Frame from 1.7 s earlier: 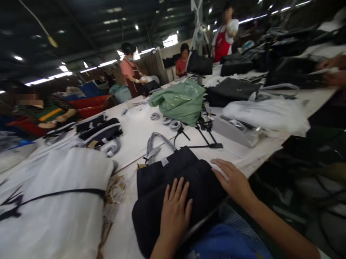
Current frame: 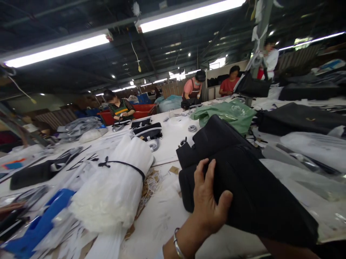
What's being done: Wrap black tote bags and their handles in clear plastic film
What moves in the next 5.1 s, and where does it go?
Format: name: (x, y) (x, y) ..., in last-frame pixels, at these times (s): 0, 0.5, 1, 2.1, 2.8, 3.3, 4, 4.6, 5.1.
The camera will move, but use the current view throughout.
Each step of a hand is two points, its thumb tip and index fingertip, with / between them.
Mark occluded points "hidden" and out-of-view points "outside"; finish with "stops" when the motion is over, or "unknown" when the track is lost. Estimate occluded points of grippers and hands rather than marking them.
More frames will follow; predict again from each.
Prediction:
black tote bag with wrapped handles: (238, 180) (221, 190) (210, 197) (222, 192) stops
long translucent wrapping strip: (295, 183) (215, 130) (151, 183) (157, 202) (163, 193) (191, 194) (225, 194) stops
left hand: (229, 191)/(213, 163) (189, 185)/(199, 177) (174, 214)/(184, 207) (154, 201)/(151, 199) (154, 194)/(157, 196) unknown

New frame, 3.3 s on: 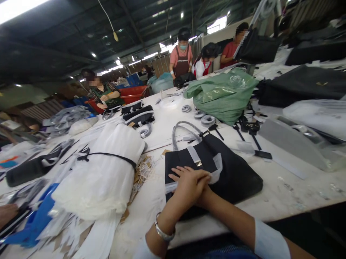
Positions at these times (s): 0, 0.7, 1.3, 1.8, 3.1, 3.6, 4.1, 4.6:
long translucent wrapping strip: (177, 184) (217, 178) (217, 178) (217, 178) (217, 178) (217, 178) (213, 173) (203, 151)

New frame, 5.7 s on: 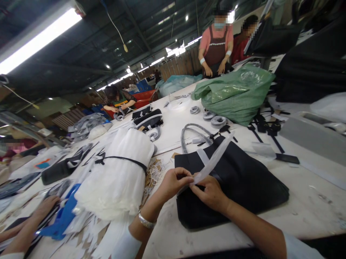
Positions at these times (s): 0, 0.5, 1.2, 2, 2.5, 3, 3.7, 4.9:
long translucent wrapping strip: (210, 164) (193, 161) (204, 159) (217, 155) (199, 160) (206, 155) (212, 154) (219, 158)
left hand: (193, 179)/(193, 179) (186, 169)/(184, 172) (193, 167)/(195, 168) (204, 167)/(205, 164) (198, 152)/(198, 159) (208, 148)/(208, 150) (217, 144)/(217, 147) (218, 155)/(224, 149)
right hand: (191, 184)/(188, 187) (195, 176)/(192, 179) (199, 170)/(198, 174) (203, 168)/(201, 166) (204, 165)/(203, 166) (217, 155)/(215, 158) (225, 151)/(224, 146) (228, 148)/(227, 150)

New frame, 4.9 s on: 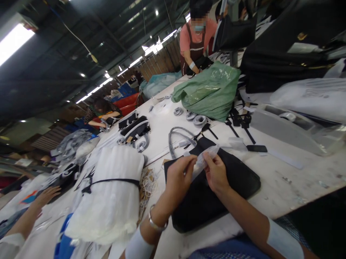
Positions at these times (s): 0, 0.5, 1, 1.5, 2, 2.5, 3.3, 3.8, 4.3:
long translucent wrapping strip: (201, 161) (194, 176) (199, 177) (198, 177) (196, 178) (196, 182) stops
left hand: (196, 163)/(200, 156) (213, 197)/(205, 174) (224, 192)/(217, 172) (221, 191)/(220, 175) (219, 185)/(214, 168) (218, 176)/(223, 173) (220, 186)/(230, 173) stops
right hand: (205, 153)/(206, 153) (210, 157)/(212, 155) (232, 154)/(234, 154) (242, 157)/(239, 156) (242, 160)/(244, 160) (247, 159)/(243, 152) (257, 153)/(257, 152) (268, 173)/(260, 153) (271, 171)/(267, 153)

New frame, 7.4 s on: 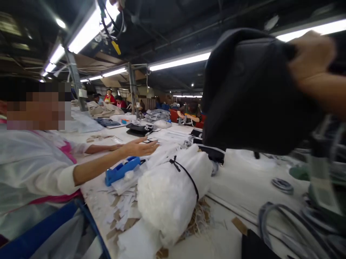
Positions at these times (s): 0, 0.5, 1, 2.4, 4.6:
black tote bags with gold clasp: hidden (153, 149) (165, 147) stops

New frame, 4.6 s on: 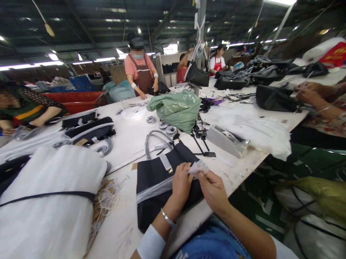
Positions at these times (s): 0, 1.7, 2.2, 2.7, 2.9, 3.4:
long translucent wrapping strip: (168, 185) hidden hidden (169, 182) (175, 178) (179, 178)

